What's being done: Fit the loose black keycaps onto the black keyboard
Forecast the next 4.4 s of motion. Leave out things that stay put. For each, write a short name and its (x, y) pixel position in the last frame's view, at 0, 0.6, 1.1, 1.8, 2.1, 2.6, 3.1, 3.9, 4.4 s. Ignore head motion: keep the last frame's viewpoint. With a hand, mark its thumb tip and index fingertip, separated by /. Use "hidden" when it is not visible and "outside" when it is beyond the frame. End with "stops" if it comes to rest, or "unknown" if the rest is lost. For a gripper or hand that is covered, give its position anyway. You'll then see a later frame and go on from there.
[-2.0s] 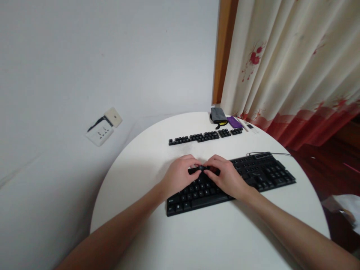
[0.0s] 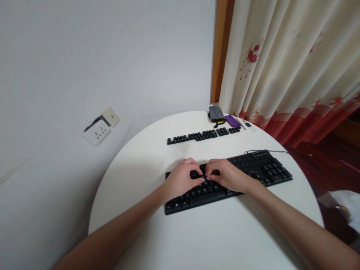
right hand: (208, 177)/(208, 181) (210, 179)/(210, 183) (209, 178)/(209, 182) (212, 178)/(210, 182) (212, 178)/(210, 180) (215, 175)/(202, 180) stops

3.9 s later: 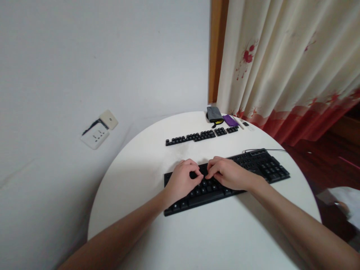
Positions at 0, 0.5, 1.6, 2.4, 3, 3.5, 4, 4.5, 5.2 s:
left hand: (202, 176)/(202, 179) (201, 176)/(201, 180) (195, 175)/(204, 182) (200, 182)/(208, 187) (201, 181)/(211, 186) (193, 170)/(201, 172) (177, 155)/(184, 155) stops
right hand: (215, 174)/(206, 181) (215, 173)/(206, 181) (215, 171)/(206, 180) (217, 164)/(208, 168) (214, 161)/(204, 160) (211, 162)/(203, 162) (194, 147)/(194, 140) (193, 147)/(194, 142) (194, 149)/(192, 142)

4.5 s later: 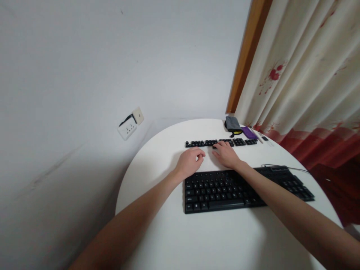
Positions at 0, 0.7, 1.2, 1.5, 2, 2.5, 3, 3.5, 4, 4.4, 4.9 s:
black keycap: (214, 147) (211, 149) (207, 157) (207, 156) (222, 168) (224, 175) (233, 177) stops
black keycap: (217, 147) (215, 149) (210, 157) (210, 158) (238, 165) (244, 169) (247, 168) (247, 169) (242, 179) stops
left hand: (200, 156)/(206, 157) (199, 157)/(204, 158) (204, 162)/(206, 156) (208, 159)/(211, 156) (222, 171)/(225, 168) (224, 178)/(226, 176) (232, 179)/(233, 178) (231, 181)/(234, 179) (232, 181)/(234, 182) (233, 182)/(232, 184) (233, 182)/(235, 178)
right hand: (213, 151)/(213, 147) (214, 153)/(212, 147) (210, 159)/(204, 158) (208, 158)/(208, 163) (235, 168)/(233, 166) (241, 173)/(237, 170) (244, 171)/(239, 169) (245, 172)/(240, 170) (241, 182)/(236, 182) (242, 182)/(239, 182) (242, 181)/(240, 183)

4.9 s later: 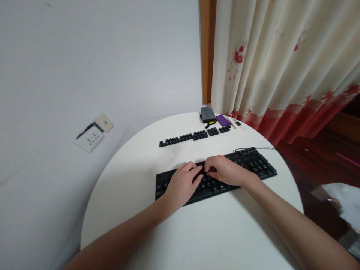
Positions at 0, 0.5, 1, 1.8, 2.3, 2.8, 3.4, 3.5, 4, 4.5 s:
black keycap: hidden hidden hidden (195, 139) (195, 139) (192, 140) (187, 148) (187, 149) (181, 156) (192, 165)
black keycap: hidden hidden hidden (197, 138) (197, 138) (196, 142) (194, 147) (191, 149) (186, 158) (204, 162)
left hand: (201, 175)/(204, 172) (203, 179)/(204, 180) (203, 180)/(204, 182) (207, 185)/(211, 175) (201, 177)/(205, 178) (197, 174)/(200, 178) (182, 158)/(186, 161) (177, 155)/(182, 157) (182, 158)/(186, 153) (192, 169)/(195, 165)
right hand: (210, 173)/(207, 176) (211, 174)/(208, 178) (211, 175)/(210, 178) (213, 152)/(209, 154) (205, 148)/(203, 142) (195, 144)/(193, 140) (191, 150)/(188, 145) (189, 152)/(187, 150) (183, 156)/(184, 158) (203, 166)/(203, 160)

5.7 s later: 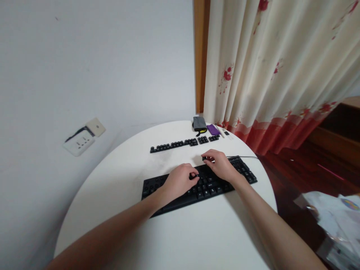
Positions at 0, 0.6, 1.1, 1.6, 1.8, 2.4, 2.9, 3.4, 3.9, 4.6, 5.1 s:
black keycap: (204, 158) (201, 161) (201, 169) (200, 176) (200, 176) (200, 177) hidden hidden hidden hidden hidden
black keycap: hidden hidden hidden hidden hidden hidden (191, 145) (191, 145) (191, 145) (189, 158) (203, 173)
left hand: (197, 177)/(198, 177) (193, 181)/(198, 178) (188, 182)/(198, 175) (190, 183)/(200, 178) (190, 183)/(200, 178) (191, 184)/(199, 178) (191, 183)/(200, 176) (199, 186)/(203, 178) stops
right hand: (204, 160)/(200, 157) (203, 165)/(198, 161) (202, 171)/(200, 170) (203, 177)/(202, 178) (204, 176)/(203, 180) (206, 177)/(203, 181) (213, 173)/(203, 179) (213, 158)/(206, 160) (197, 147)/(194, 146) (191, 159)/(190, 159) (207, 174)/(207, 173)

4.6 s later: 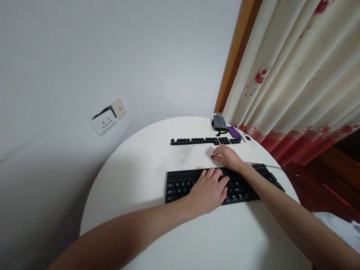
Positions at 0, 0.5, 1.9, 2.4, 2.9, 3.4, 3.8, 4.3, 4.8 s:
black keycap: (213, 157) (233, 175) (235, 177) hidden hidden hidden hidden hidden hidden
black keycap: (217, 143) (217, 143) (217, 143) (217, 143) (217, 143) (217, 143) (218, 151) (243, 168) (241, 176)
right hand: (214, 157)/(212, 157) (236, 176)/(235, 175) (237, 179)/(236, 185) (249, 170)/(242, 167) (240, 160)/(233, 155) (220, 146)/(216, 144) (221, 151)/(218, 153) (244, 170)/(242, 170) (242, 177)/(240, 181)

